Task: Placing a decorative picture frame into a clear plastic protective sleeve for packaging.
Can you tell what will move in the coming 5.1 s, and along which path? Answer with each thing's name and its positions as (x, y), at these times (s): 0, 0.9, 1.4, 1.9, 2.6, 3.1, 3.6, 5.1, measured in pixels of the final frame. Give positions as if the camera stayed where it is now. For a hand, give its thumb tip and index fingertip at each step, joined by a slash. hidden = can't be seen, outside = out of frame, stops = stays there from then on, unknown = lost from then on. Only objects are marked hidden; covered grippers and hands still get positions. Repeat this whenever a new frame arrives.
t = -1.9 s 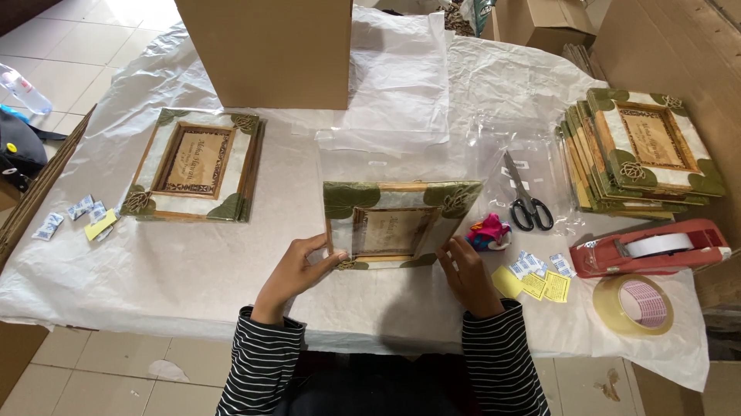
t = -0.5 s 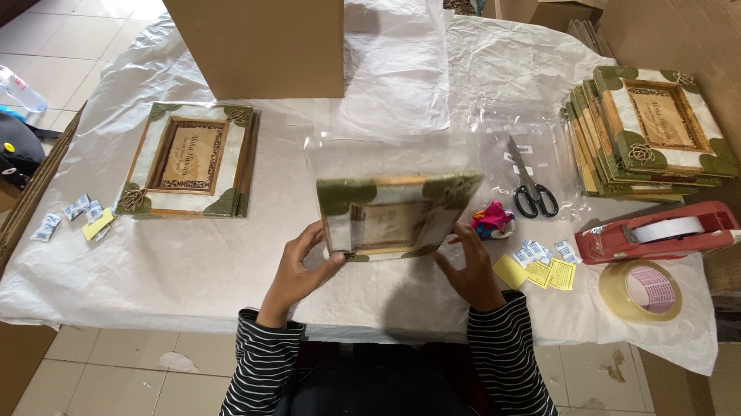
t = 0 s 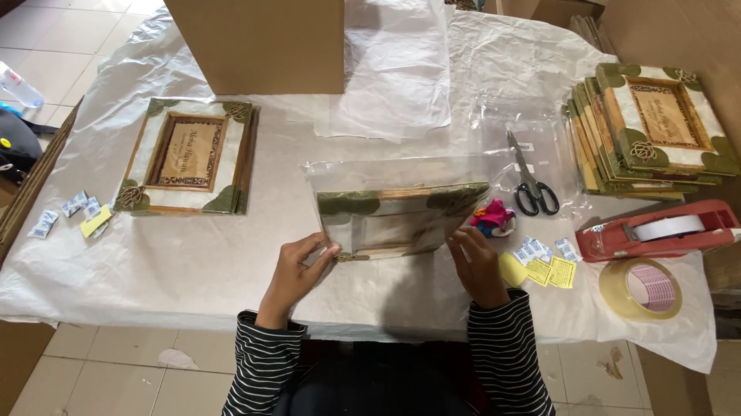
decorative picture frame with green leaf corners: (396, 225) (395, 227) (394, 223) (399, 210) (391, 236) (395, 230) stops
clear plastic sleeve: (396, 211) (395, 218) (395, 214) (400, 202) (391, 227) (396, 222) stops
left hand: (340, 251)/(338, 250) (333, 248)/(330, 242) (332, 248)/(329, 240) (337, 234)/(330, 212) (340, 278)/(345, 242) (365, 297)/(358, 239) (366, 295)/(359, 240) (369, 299)/(360, 248)
right hand: (451, 239)/(444, 240) (455, 239)/(450, 237) (451, 237)/(447, 237) (428, 257)/(460, 215) (418, 296)/(431, 238) (398, 285)/(429, 238) (377, 305)/(384, 275) (360, 299)/(356, 270)

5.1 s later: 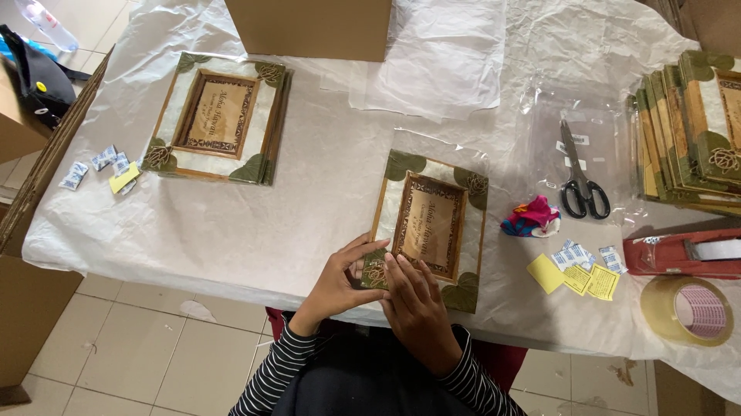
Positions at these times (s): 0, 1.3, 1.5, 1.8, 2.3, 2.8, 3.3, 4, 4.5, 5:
decorative picture frame with green leaf corners: (430, 228) (430, 224) (427, 221) (424, 215) (420, 212) (419, 210) (419, 213) (422, 215) (420, 214) (419, 208)
clear plastic sleeve: (431, 220) (431, 216) (429, 213) (425, 208) (420, 205) (419, 204) (419, 207) (422, 210) (420, 209) (420, 204)
left hand: (392, 295)/(388, 241) (392, 293)/(389, 242) (391, 289)/(388, 240) (388, 284)/(383, 239) (385, 279)/(379, 245) (382, 282)/(382, 246) (381, 285)/(380, 257) (381, 287)/(382, 258) (377, 282)/(377, 267) (372, 267)/(368, 235)
right hand: (383, 293)/(382, 264) (453, 307)/(471, 275) (451, 303)/(469, 274) (451, 294)/(466, 270) (449, 289)/(462, 273) (451, 288)/(458, 266) (453, 289)/(460, 276) (454, 288)/(462, 266) stops

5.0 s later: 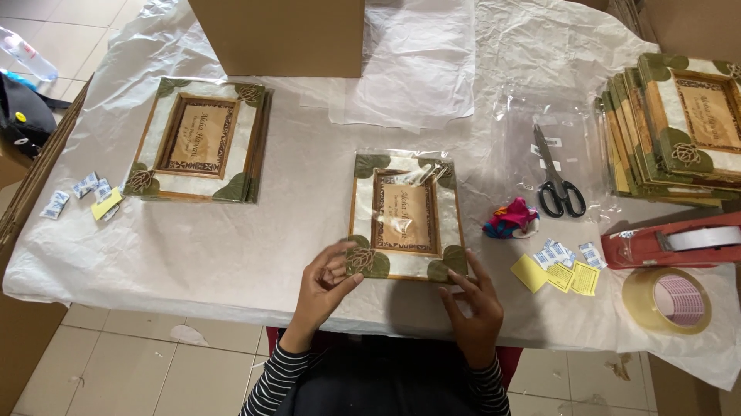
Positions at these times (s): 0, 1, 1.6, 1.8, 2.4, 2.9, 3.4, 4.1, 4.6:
decorative picture frame with green leaf corners: (405, 215) (402, 204) (404, 205) stops
left hand: (362, 277)/(356, 245) (362, 271)/(361, 256) (364, 271)/(365, 258) (363, 271)/(364, 256) (362, 267)/(362, 253) (364, 268)/(362, 257) (362, 264)/(355, 236) (361, 263)/(360, 252) (362, 265)/(359, 258)
right hand: (442, 289)/(451, 272) (448, 274)/(459, 254) (452, 271)/(464, 244) (448, 274)/(454, 255) (452, 273)/(463, 247) (452, 275)/(454, 267) (450, 272)/(457, 256) (453, 272)/(455, 263) (454, 275)/(456, 268)

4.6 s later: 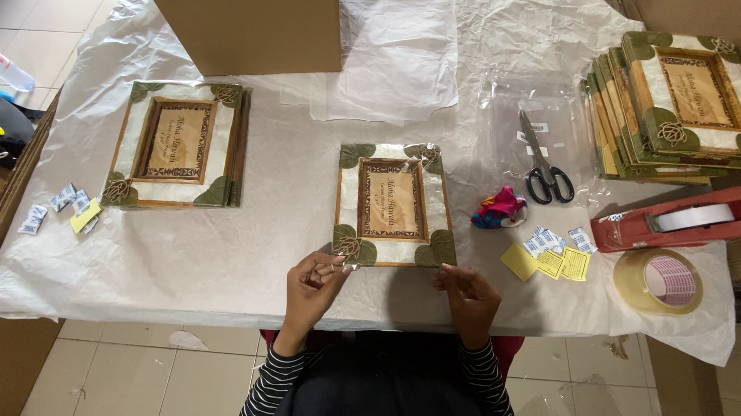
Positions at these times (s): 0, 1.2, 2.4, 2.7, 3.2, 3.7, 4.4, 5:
left hand: (349, 270)/(345, 263) (371, 273)/(336, 246) (355, 276)/(339, 251) (379, 278)/(343, 240) (408, 275)/(403, 254) (405, 273)/(394, 261) (404, 288)/(403, 289) (409, 291)/(406, 292)
right hand: (442, 274)/(444, 268) (440, 280)/(441, 275) (432, 280)/(429, 270) (427, 284)/(424, 273) (437, 280)/(433, 269) (428, 285)/(435, 268) (463, 281)/(459, 255) (451, 163)/(452, 160)

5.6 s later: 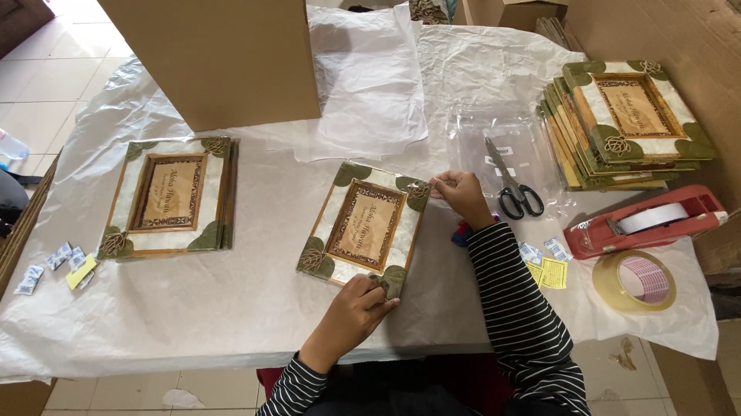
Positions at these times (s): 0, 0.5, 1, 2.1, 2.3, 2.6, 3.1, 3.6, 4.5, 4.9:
left hand: (397, 302)/(388, 305) (397, 301)/(384, 305) (399, 303)/(384, 312) (313, 283)/(310, 263) (307, 282)/(310, 267) (316, 292)/(317, 278) (316, 293)/(316, 285) (316, 294)/(317, 288) (314, 295)/(311, 285) (317, 294)/(317, 288)
right hand: (430, 180)/(430, 185) (432, 185)/(429, 187) (426, 181)/(423, 185) (397, 256)/(411, 221) (362, 308)/(380, 261) (368, 297)/(388, 263) (378, 295)/(397, 265) (382, 292)/(403, 268) (403, 292)/(415, 270) (412, 292)/(412, 273)

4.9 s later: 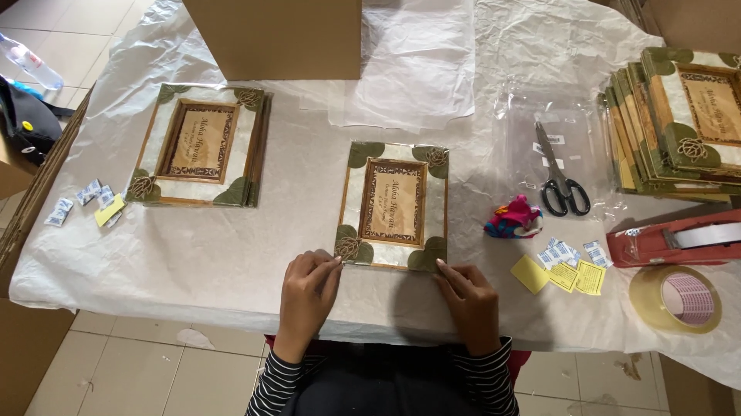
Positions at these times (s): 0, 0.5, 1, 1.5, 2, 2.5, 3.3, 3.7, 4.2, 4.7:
left hand: (338, 267)/(340, 262) (338, 267)/(339, 266) (335, 271)/(336, 257) (344, 268)/(343, 245) (342, 266)/(350, 251) (345, 267)/(341, 245) (340, 263)/(341, 249) (339, 262)/(340, 248) (337, 262)/(338, 249) (326, 264)/(330, 255)
right hand: (436, 278)/(439, 260) (439, 279)/(439, 263) (432, 278)/(440, 261) (405, 270)/(444, 237) (421, 266)/(436, 253) (425, 266)/(453, 258) (431, 266)/(449, 271) (431, 268)/(447, 272) stops

